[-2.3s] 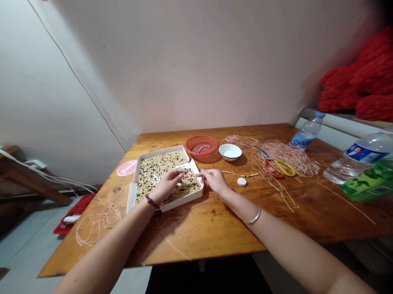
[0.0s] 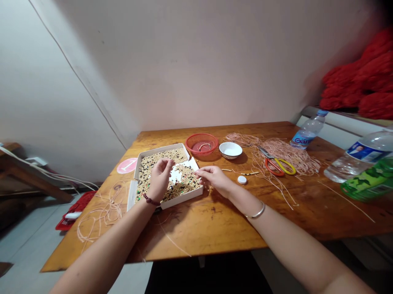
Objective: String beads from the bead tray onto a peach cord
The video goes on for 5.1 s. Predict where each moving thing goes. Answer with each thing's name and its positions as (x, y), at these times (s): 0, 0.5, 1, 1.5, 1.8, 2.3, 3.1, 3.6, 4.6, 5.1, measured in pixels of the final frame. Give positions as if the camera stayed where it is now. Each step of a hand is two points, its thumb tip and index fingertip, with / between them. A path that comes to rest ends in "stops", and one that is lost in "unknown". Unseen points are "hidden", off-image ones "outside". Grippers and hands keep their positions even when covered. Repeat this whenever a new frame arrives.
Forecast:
peach cord strung with beads: (227, 170) (216, 178) (216, 177) (225, 172) (229, 173) (237, 179) stops
left hand: (174, 161)/(174, 165) (161, 158)/(161, 162) (156, 161)/(157, 164) (181, 183)/(182, 183) (152, 160)/(153, 163) (135, 158)/(138, 161) (160, 160)/(162, 164) (175, 162)/(173, 164) (161, 157)/(158, 156) (171, 161)/(165, 158)
right hand: (195, 172)/(195, 175) (205, 162)/(205, 164) (215, 162)/(212, 158) (191, 186)/(186, 192) (198, 172)/(196, 182) (200, 170)/(204, 178) (193, 176)/(196, 189) (211, 158)/(214, 170) (217, 155)/(219, 167) (210, 160)/(207, 161)

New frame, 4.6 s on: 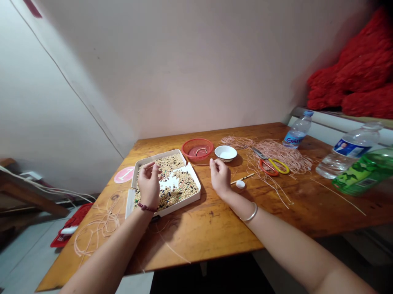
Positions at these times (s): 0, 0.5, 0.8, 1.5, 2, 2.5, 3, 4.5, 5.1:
left hand: (158, 165)/(155, 164) (167, 168)/(161, 166) (189, 187)/(186, 175) (184, 188)/(181, 186) (178, 187)/(178, 189) (182, 180)/(182, 182) (183, 178)/(180, 176) (188, 183)/(187, 184) (188, 186)/(185, 187)
right hand: (212, 159)/(214, 171) (206, 164)/(203, 166) (192, 177)/(189, 172) (198, 168)/(200, 175) (202, 165)/(203, 172) (200, 167)/(200, 173) (189, 181)/(189, 184) (192, 174)/(200, 184) (189, 182)/(202, 188)

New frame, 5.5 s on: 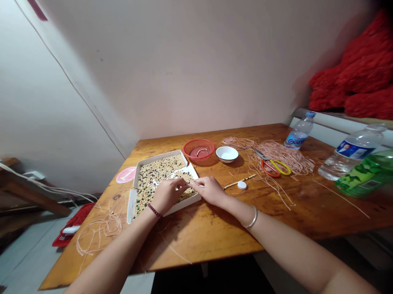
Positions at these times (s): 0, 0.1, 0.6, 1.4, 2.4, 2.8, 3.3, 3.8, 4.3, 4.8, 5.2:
left hand: (189, 186)/(185, 188) (188, 186)/(184, 189) (188, 185)/(185, 186) (189, 186)/(185, 187) (188, 182)/(187, 181) (188, 183)/(188, 180) (189, 182)/(188, 179) (189, 181)/(188, 182) (189, 182)/(189, 183) (190, 183)/(185, 177) (190, 184)/(185, 177)

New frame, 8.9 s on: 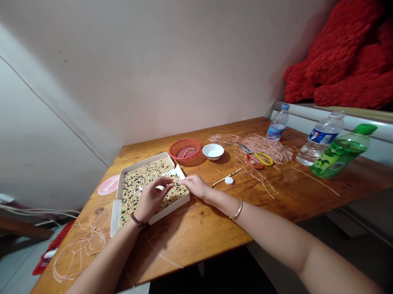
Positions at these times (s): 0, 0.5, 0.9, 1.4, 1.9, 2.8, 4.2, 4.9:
left hand: (174, 186)/(174, 183) (174, 186)/(173, 185) (174, 187)/(174, 186) (174, 187)/(174, 185) (174, 187)/(173, 187) (177, 190)/(174, 191) (172, 195)/(171, 187) (164, 193)/(173, 188)
right hand: (178, 181)/(189, 187) (178, 182)/(189, 188) (178, 182)/(189, 187) (177, 181)/(190, 187) (178, 182)/(190, 188) (175, 185)/(178, 194) (179, 178)/(187, 186) (185, 176)/(187, 184)

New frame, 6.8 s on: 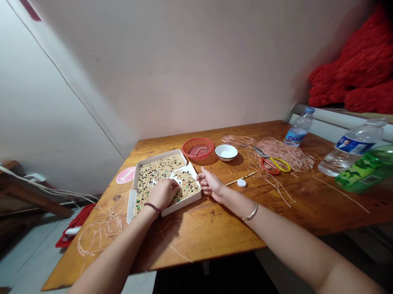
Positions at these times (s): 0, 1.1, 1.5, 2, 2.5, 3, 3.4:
left hand: (179, 187)/(177, 190) (188, 184)/(186, 183) (188, 184)/(186, 182) (188, 184)/(186, 182) (187, 183)/(187, 182) (189, 185)/(190, 185) (193, 192)/(189, 192)
right hand: (201, 168)/(198, 180) (190, 181)/(191, 193) (190, 181)/(191, 193) (190, 182)/(190, 193) (190, 181)/(190, 193) (191, 180)/(191, 192) (189, 182)/(190, 187)

